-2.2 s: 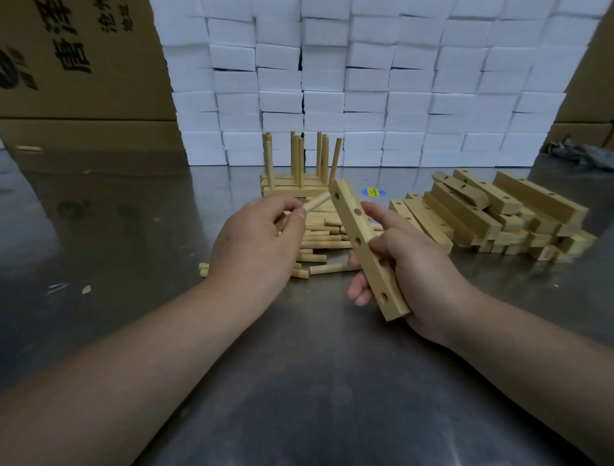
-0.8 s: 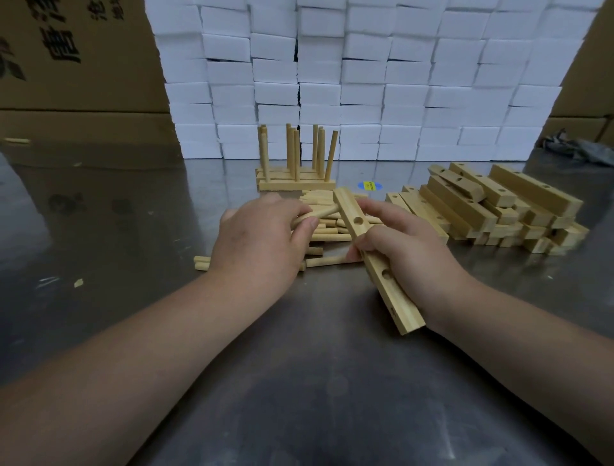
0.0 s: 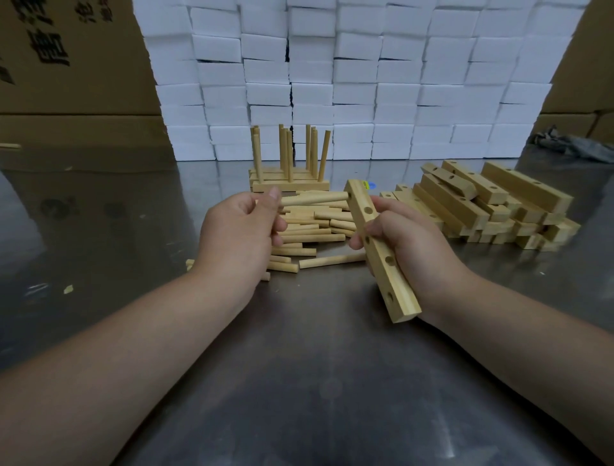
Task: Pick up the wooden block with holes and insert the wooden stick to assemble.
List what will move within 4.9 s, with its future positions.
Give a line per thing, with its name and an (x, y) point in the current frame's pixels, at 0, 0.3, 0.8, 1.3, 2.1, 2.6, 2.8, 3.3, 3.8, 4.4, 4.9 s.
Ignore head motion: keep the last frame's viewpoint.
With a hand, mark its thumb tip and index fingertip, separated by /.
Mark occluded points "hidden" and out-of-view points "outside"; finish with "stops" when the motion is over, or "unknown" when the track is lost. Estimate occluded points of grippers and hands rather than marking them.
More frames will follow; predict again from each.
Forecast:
wooden block with holes: (383, 251) (389, 240) (382, 250) (379, 252) (381, 256) (380, 256) (381, 258) (389, 238) (401, 219) (385, 226) (386, 224)
wooden stick: (309, 199) (312, 203) (308, 203) (304, 204) (303, 210) (306, 212) (305, 211) (339, 172) (375, 151) (332, 166) (334, 166)
wooden stick: (332, 260) (332, 260) (332, 260) (332, 260) (332, 260) (332, 260) (332, 260) (332, 260) (328, 229) (332, 219) (334, 219)
left hand: (272, 182)/(285, 209) (267, 179)/(281, 214) (288, 192)/(298, 196) (280, 182)/(294, 215) (303, 201)/(310, 201) (287, 193)/(301, 218) (297, 198)/(302, 218) (304, 206)/(297, 195) (317, 230)/(314, 237) (309, 209)/(324, 211) (314, 212)/(328, 214)
right hand: (359, 230)/(339, 212) (372, 214)/(353, 222) (362, 223)/(341, 202) (360, 239)/(327, 192) (357, 234)/(333, 208) (356, 244)/(326, 210) (356, 238)/(328, 215) (376, 211)/(361, 211) (403, 195)/(390, 184) (381, 201)/(370, 174) (383, 197)/(376, 170)

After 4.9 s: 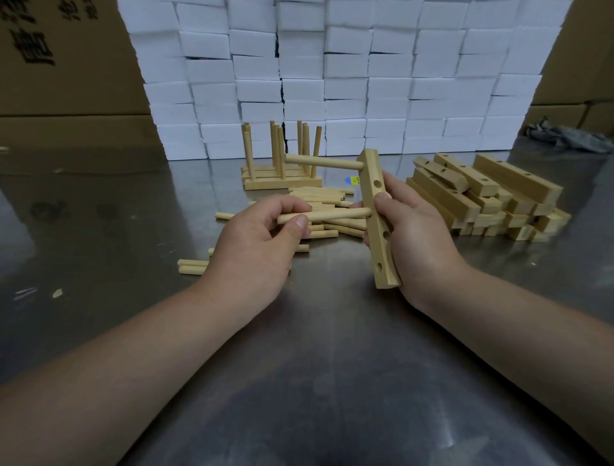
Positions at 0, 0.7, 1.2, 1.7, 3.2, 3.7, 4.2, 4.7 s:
wooden block with holes: (378, 219) (373, 221) (374, 224) (388, 226) (387, 226) (387, 227) (387, 225) (386, 220)
wooden stick: (324, 161) (314, 171) (317, 167) (362, 155) (353, 162) (351, 163) (344, 165) (339, 164)
wooden stick: (323, 215) (322, 220) (324, 214) (360, 179) (351, 189) (350, 191) (343, 197) (339, 204)
wooden stick: (272, 265) (272, 265) (272, 265) hidden (317, 277) (336, 248) (347, 250) (345, 258)
left hand: (305, 209)/(318, 210) (311, 213)/(321, 218) (310, 207)/(300, 188) (295, 246)/(286, 241) (332, 271)/(341, 267) (328, 249)/(345, 236) (330, 252)/(355, 230) (336, 261)/(363, 242)
right hand: (374, 192)/(367, 165) (366, 193)/(358, 161) (367, 196)/(361, 167) (388, 200)/(376, 192) (386, 200)/(376, 192) (386, 199)/(375, 191) (384, 197)/(377, 185) (385, 190)/(380, 175)

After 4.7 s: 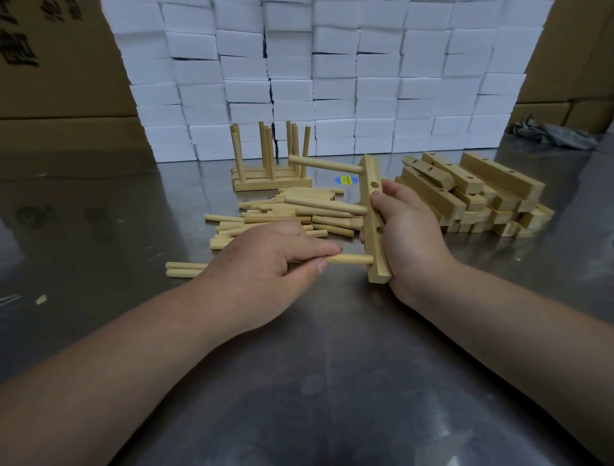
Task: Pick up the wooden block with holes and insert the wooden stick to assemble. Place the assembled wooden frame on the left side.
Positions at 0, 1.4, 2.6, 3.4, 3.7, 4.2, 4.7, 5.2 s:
wooden block with holes: (374, 219) (377, 216) (376, 212) (341, 195) (325, 196) (322, 206) (324, 210) (279, 177)
wooden stick: (326, 164) (331, 160) (331, 155) (391, 126) (387, 135) (385, 143) (383, 149) (314, 140)
wooden stick: (326, 204) (329, 200) (326, 198) (335, 137) (330, 140) (326, 152) (326, 161) (278, 141)
wooden stick: (331, 258) (329, 249) (328, 250) (277, 145) (271, 138) (269, 152) (270, 163) (242, 139)
left hand: (324, 260)/(351, 241) (326, 249)/(329, 249) (312, 209)/(310, 218) (288, 203)/(287, 195) (269, 200)/(269, 180) (272, 201)/(265, 176) (278, 207)/(268, 188) (248, 172)/(240, 163)
right hand: (372, 189)/(367, 175) (374, 185)/(371, 170) (374, 181)/(372, 165) (353, 182)/(353, 185) (377, 170)/(385, 163) (371, 178)/(365, 178) (370, 182)/(376, 177) (360, 191)/(365, 178)

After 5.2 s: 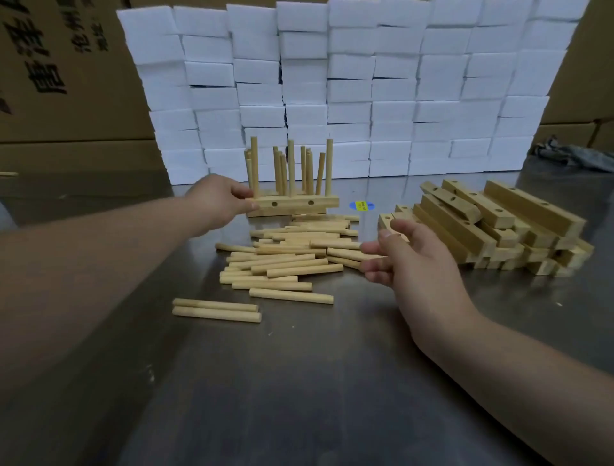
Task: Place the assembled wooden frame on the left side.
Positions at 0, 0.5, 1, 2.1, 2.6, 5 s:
wooden stick: (329, 167) (318, 171) (324, 178) (321, 182) (319, 178) (315, 179)
wooden stick: (292, 168) (285, 175) (291, 178) (288, 182) stops
wooden stick: (255, 167) (253, 177) (259, 176) (258, 183) stops
wooden block with holes: (457, 229) (457, 229) (457, 229) (457, 229) (457, 229) (400, 197)
left hand: (261, 200)/(254, 190) (260, 208)/(256, 199) (259, 204)/(255, 194) (263, 210)/(256, 216) (264, 208)/(253, 217) (407, 206)/(399, 198)
right hand: (380, 225)/(384, 211) (372, 236)/(376, 222) (370, 236)/(373, 224) (363, 239)/(360, 232) (360, 242)/(356, 235) (350, 259)/(351, 273)

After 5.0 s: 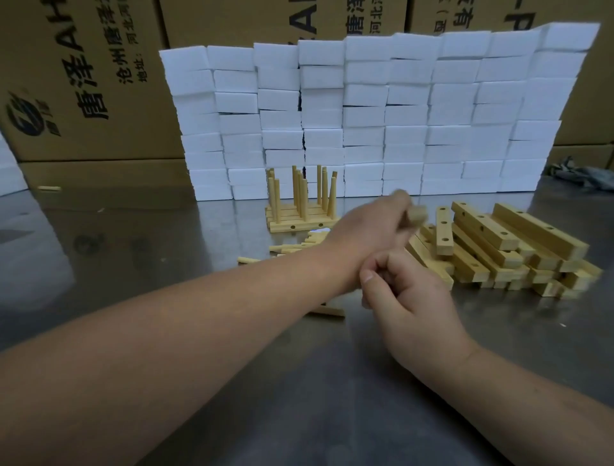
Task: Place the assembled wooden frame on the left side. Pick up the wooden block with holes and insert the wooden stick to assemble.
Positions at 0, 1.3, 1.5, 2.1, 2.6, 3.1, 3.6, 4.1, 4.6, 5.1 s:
wooden block with holes: (408, 219) (366, 246) (366, 247) (356, 261) (326, 309) (325, 303) (343, 302) (347, 306) (348, 307) (353, 306)
wooden stick: hidden hidden (233, 314) (285, 279) (265, 249) (262, 257) (274, 253) (284, 264) stops
left hand: (414, 228)/(407, 220) (275, 302)/(272, 307) (267, 308)/(276, 310) (293, 274)/(307, 256) (269, 247)/(272, 220) (291, 257)/(288, 237) (268, 251)/(295, 241) (283, 263)/(297, 239) (287, 266)/(300, 248) (282, 264)/(298, 261)
right hand: (360, 276)/(360, 288) (386, 247)/(366, 271) (384, 250)/(365, 275) (348, 271)/(336, 258) (337, 328)/(302, 282) (322, 346)/(306, 308) (328, 287)/(325, 308) (328, 293)/(322, 247) (332, 285)/(320, 252) (334, 288)/(320, 239)

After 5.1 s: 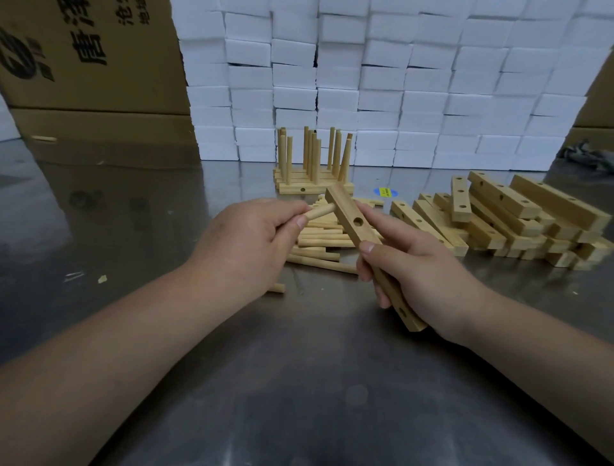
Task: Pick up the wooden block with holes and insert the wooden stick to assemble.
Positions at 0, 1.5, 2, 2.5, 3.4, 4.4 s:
wooden block with holes: (375, 258) (404, 238) (386, 252) (388, 252) (391, 248) (388, 245)
wooden stick: (305, 217) (345, 174) (319, 183) (323, 182) (325, 182) (320, 180)
wooden stick: (274, 287) (314, 263) (334, 245) (338, 251) (335, 238) (335, 242)
left hand: (303, 214)/(318, 213) (331, 257)/(339, 258) (327, 252)/(351, 226) (344, 255)/(365, 235) (327, 237)/(341, 229) (333, 231)/(339, 253)
right hand: (354, 241)/(344, 190) (395, 208)/(377, 211) (372, 219)/(347, 225) (372, 218)/(345, 222) (377, 215)/(354, 206) (375, 218)/(354, 194)

